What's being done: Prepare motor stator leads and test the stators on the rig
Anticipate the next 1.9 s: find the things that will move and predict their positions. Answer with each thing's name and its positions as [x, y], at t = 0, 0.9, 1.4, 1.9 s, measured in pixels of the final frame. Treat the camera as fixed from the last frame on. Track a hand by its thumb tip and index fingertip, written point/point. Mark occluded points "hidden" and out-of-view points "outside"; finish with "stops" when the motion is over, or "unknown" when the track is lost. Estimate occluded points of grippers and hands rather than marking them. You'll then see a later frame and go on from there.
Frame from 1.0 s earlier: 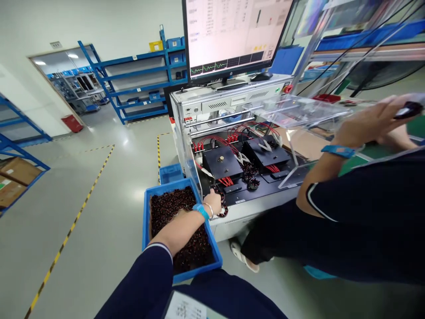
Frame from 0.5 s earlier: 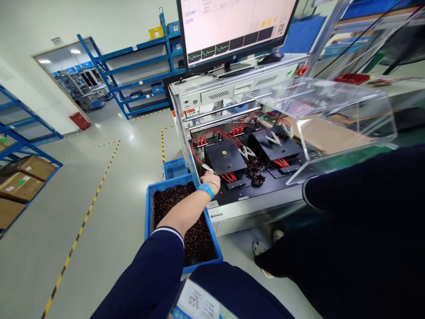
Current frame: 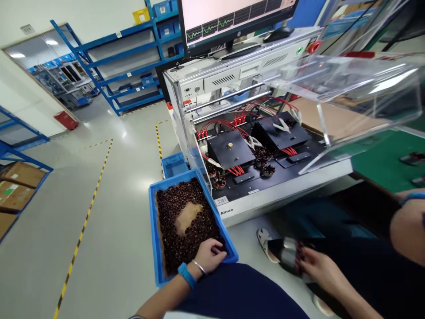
copper-wound motor stator: [291, 255] [280, 186] [282, 182] [277, 170]
left hand: [225, 255]/[223, 250] [271, 197]/[259, 183] [272, 165]/[266, 162] [271, 159]/[267, 155]
right hand: [299, 259]/[305, 267] [286, 181]/[279, 181] [286, 176]/[281, 180] [270, 169]/[275, 169]

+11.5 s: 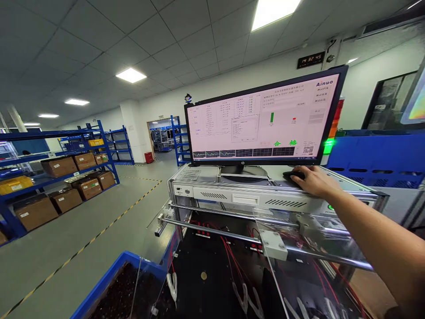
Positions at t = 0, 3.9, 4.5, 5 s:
copper-wound motor stator: hidden outside [208, 271] [208, 277]
white test clip on red lead: [240, 297] [240, 297] [242, 288] [228, 280]
right hand: [291, 173]/[294, 171] outside [238, 287]/[247, 290] unknown

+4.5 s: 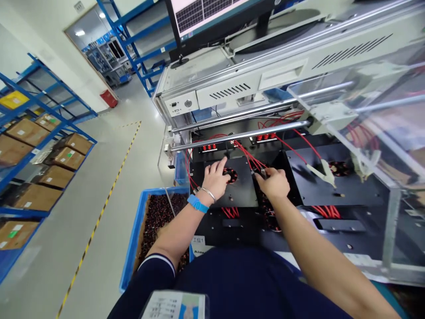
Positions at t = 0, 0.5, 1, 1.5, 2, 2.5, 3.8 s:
white test clip on red lead: [260, 174] [251, 174] [240, 174] stops
white test clip on red lead: hidden hidden hidden hidden [266, 168] [251, 178] [247, 175]
white test clip on red lead: [201, 194] [201, 194] [201, 194] [201, 194] [201, 194] [201, 194] [211, 190]
left hand: [226, 183]/[229, 182] [227, 189]/[230, 173] [236, 188]/[240, 189] [236, 187]/[239, 189] [235, 187]/[238, 188] [236, 187]/[239, 189] [214, 183]/[207, 182]

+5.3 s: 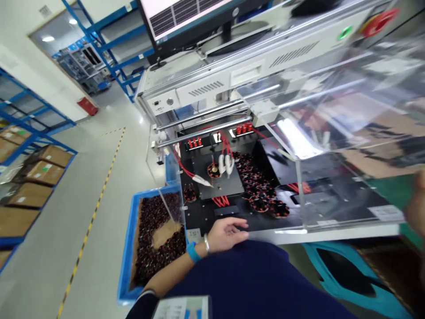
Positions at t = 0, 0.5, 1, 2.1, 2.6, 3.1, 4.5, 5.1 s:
clear acrylic sliding cover: hidden [246, 181] [211, 176] [204, 170] stops
copper-wound motor stator: [302, 151] [302, 151] [302, 151] [307, 150] [402, 196] hidden hidden hidden
white test clip on red lead: hidden hidden [311, 143] [349, 118] [360, 119] [371, 121] [359, 130] [352, 135]
white test clip on red lead: hidden hidden [354, 135] hidden hidden outside outside outside
left hand: [251, 238]/[248, 226] [202, 243]/[205, 240] [178, 253]/[169, 262] [294, 144]/[279, 140] [394, 192]/[390, 194] outside/[417, 225] [324, 162]/[326, 160] [325, 161]/[323, 160]

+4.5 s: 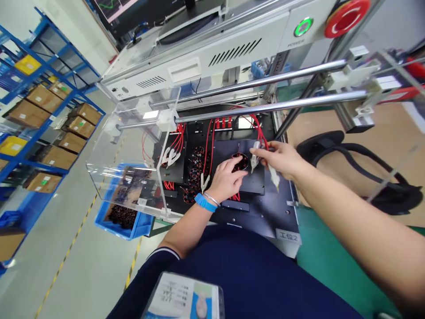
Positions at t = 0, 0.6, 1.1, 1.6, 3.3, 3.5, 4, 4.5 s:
white test clip on red lead: [274, 177] [274, 177] [274, 177] [269, 169] [264, 166] [267, 162] stops
white test clip on red lead: [204, 182] [204, 182] [204, 182] [204, 182] [204, 182] [205, 181] [210, 180] [217, 166]
left hand: [240, 176]/[247, 175] [245, 175]/[247, 174] [244, 173]/[246, 174] [246, 169]/[249, 169] [247, 173]/[250, 171] [225, 173]/[223, 164] [216, 182]/[212, 179] [217, 151]/[214, 157]
right hand: [249, 150]/[256, 152] [250, 153]/[256, 154] [247, 155]/[258, 156] [273, 140]/[281, 150] [273, 140]/[281, 147] [273, 145]/[286, 145] [232, 172]/[232, 179] [230, 172]/[228, 177]

